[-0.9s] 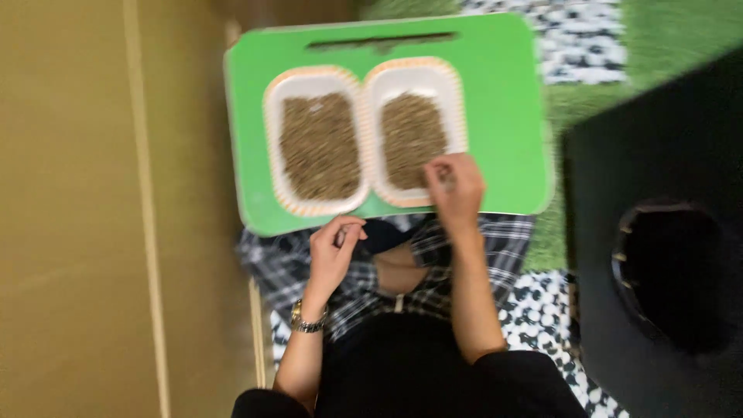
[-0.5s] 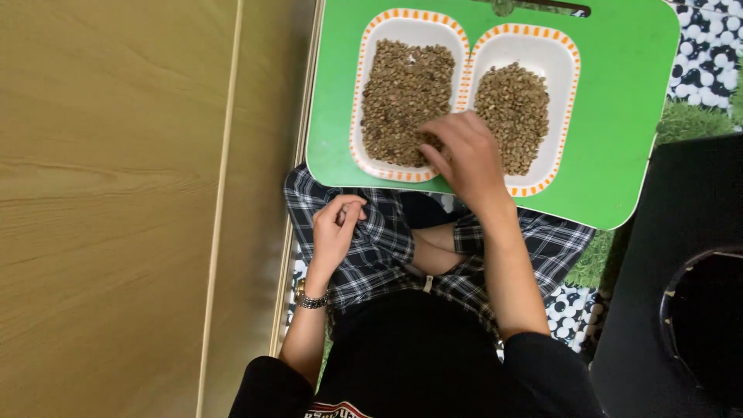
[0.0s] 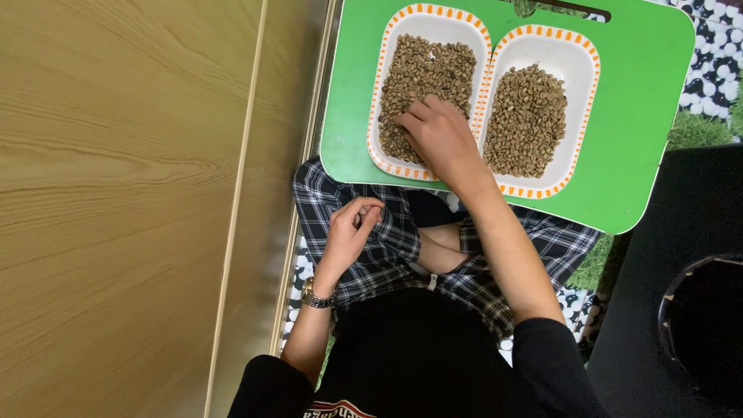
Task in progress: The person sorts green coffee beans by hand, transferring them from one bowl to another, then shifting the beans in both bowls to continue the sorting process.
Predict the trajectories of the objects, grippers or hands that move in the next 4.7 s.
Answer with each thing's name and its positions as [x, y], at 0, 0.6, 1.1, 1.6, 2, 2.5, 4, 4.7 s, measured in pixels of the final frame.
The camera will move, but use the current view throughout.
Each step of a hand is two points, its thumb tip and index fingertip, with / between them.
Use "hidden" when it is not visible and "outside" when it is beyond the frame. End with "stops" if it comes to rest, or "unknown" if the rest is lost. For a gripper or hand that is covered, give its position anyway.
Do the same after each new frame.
green coffee bean: hidden hidden hidden [467, 109] [537, 135] [545, 151] [547, 155] hidden
left hand: [375, 207]/[384, 205] [380, 208]/[388, 204] [384, 212]/[391, 207] [464, 176]/[470, 166] [550, 152]/[550, 144] [551, 158]/[564, 150] [545, 162]/[549, 160] [418, 122]/[420, 107]
right hand: [408, 135]/[404, 124] [403, 127]/[403, 126] [400, 129]/[408, 127] [468, 118]/[472, 101] [533, 135]/[534, 125] [545, 154]/[546, 142] [550, 156]/[561, 151] [509, 149]/[514, 145]

